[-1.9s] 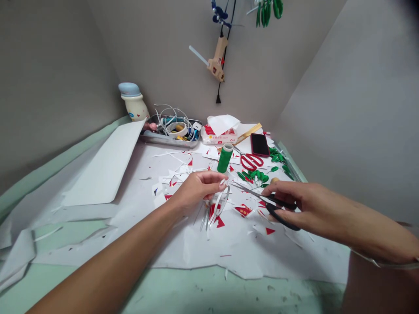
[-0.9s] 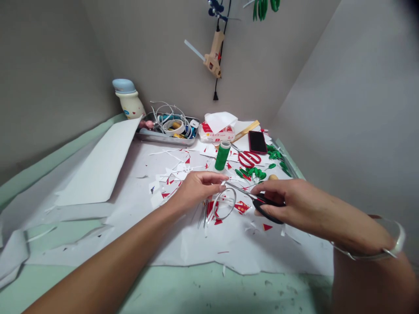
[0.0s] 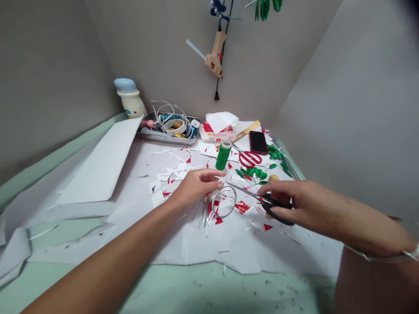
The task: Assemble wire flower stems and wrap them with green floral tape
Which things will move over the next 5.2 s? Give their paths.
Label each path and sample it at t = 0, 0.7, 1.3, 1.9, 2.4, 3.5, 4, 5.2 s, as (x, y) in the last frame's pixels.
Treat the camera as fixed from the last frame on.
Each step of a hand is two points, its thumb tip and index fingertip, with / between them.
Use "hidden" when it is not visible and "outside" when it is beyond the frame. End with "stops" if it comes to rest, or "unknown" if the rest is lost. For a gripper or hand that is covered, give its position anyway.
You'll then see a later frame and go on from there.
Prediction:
black-handled scissors: (261, 200) (243, 219) (246, 222) stops
coil of silver wire: (224, 201) (224, 197) (226, 194) (248, 195) hidden hidden hidden hidden
thin piece of wire: hidden (217, 175) (219, 174) (221, 175) (225, 177) stops
left hand: (225, 185)/(226, 176) (219, 181)/(220, 174) (221, 182)/(221, 175) (219, 184)/(223, 176) (221, 184)/(227, 178) (221, 179)/(219, 186) (222, 182)/(217, 191) (222, 180)/(223, 189)
right hand: (272, 212)/(260, 203) (260, 226)/(249, 214) (226, 204)/(232, 206) (244, 190)/(249, 192) (230, 181)/(227, 183) (231, 177)/(230, 180) stops

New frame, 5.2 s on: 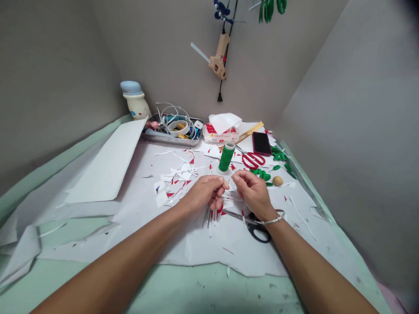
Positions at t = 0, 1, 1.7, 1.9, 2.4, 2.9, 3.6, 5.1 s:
thin piece of wire: (229, 179) (228, 175) (235, 155) (231, 155) (210, 168) (210, 170) (213, 176) (219, 183)
red and white paper strips: (215, 215) (215, 215) (215, 215) (215, 215) (215, 215) (213, 216) (215, 217) (228, 185)
left hand: (226, 181)/(227, 190) (224, 176)/(219, 184) (204, 160)/(202, 158) (200, 161)/(199, 159) (207, 169)/(205, 167) (210, 175)/(208, 170) (214, 181)/(213, 174) (222, 186)/(216, 180)
right hand: (235, 177)/(233, 181) (235, 176)/(234, 179) (275, 161)/(273, 157) (265, 162)/(264, 159) (221, 219)/(215, 210) (220, 220)/(219, 213) (224, 220)/(219, 220) (230, 189)/(225, 178)

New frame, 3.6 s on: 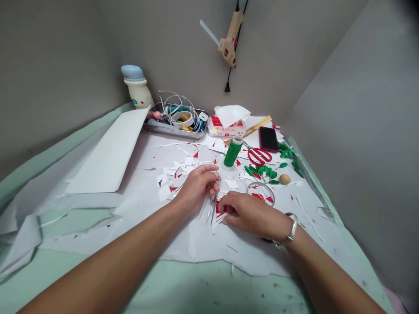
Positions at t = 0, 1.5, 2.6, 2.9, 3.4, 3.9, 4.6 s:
thin piece of wire: (219, 172) (225, 180) (227, 181) (225, 180) (226, 182) stops
red and white paper strips: (221, 215) (235, 182) (231, 191) (228, 183) (230, 185) stops
left hand: (220, 177)/(219, 169) (229, 183)/(222, 176) (229, 187)/(227, 174) stops
right hand: (229, 218)/(224, 217) (237, 187)/(232, 174) (230, 188)/(229, 183) (233, 187)/(231, 171) (236, 184)/(236, 168) (233, 184)/(236, 164) (233, 186)/(232, 168)

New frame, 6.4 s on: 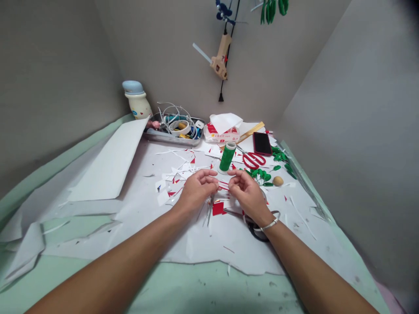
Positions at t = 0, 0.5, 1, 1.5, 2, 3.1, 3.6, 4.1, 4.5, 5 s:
thin piece of wire: (221, 182) (222, 180) (222, 181) (223, 182) (222, 181) (222, 182) (222, 182) (222, 181) (224, 180) (227, 176)
red and white paper strips: (223, 186) (221, 182) (222, 184) hidden hidden hidden hidden (222, 184) (223, 181) (219, 174)
left hand: (219, 186)/(217, 175) (220, 183)/(215, 175) (223, 185)/(218, 178) (224, 185)/(218, 179) (223, 184)/(217, 178) (223, 185)/(218, 180) (223, 185)/(219, 180) (224, 185)/(218, 180) (221, 183)/(214, 177) (214, 176)/(207, 171)
right hand: (231, 184)/(229, 173) (226, 185)/(222, 182) (227, 185)/(222, 182) (228, 185)/(221, 183) (227, 185)/(222, 184) (226, 186)/(221, 184) (228, 185)/(222, 185) (228, 186)/(222, 186) (236, 183)/(232, 185) (244, 179)/(245, 186)

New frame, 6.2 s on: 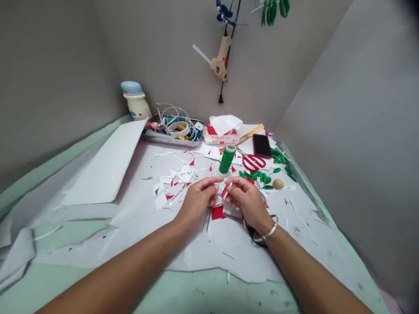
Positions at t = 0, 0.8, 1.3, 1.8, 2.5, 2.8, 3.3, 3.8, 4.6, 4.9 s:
thin piece of wire: (224, 181) (225, 184) (223, 184) (223, 184) (222, 188) (223, 188) (222, 189) (223, 190) stops
left hand: (219, 189)/(223, 180) (223, 190)/(224, 186) (221, 194)/(222, 185) (222, 194)/(222, 186) (222, 194)/(224, 190) (222, 194)/(224, 189) (221, 198)/(223, 189) (223, 197)/(224, 190) (226, 196)/(226, 194) (226, 195)/(226, 194)

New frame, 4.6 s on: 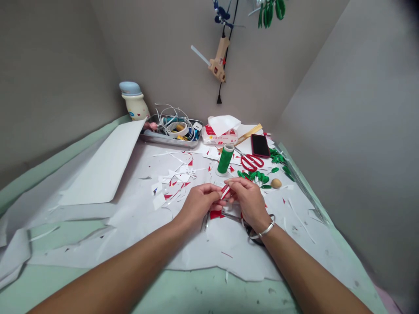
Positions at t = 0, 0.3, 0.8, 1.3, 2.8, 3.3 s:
right hand: (229, 183)/(224, 183) (229, 183)/(224, 183) (229, 182)/(225, 183) (233, 181)/(226, 179) (234, 183)/(233, 186) (235, 181)/(233, 185)

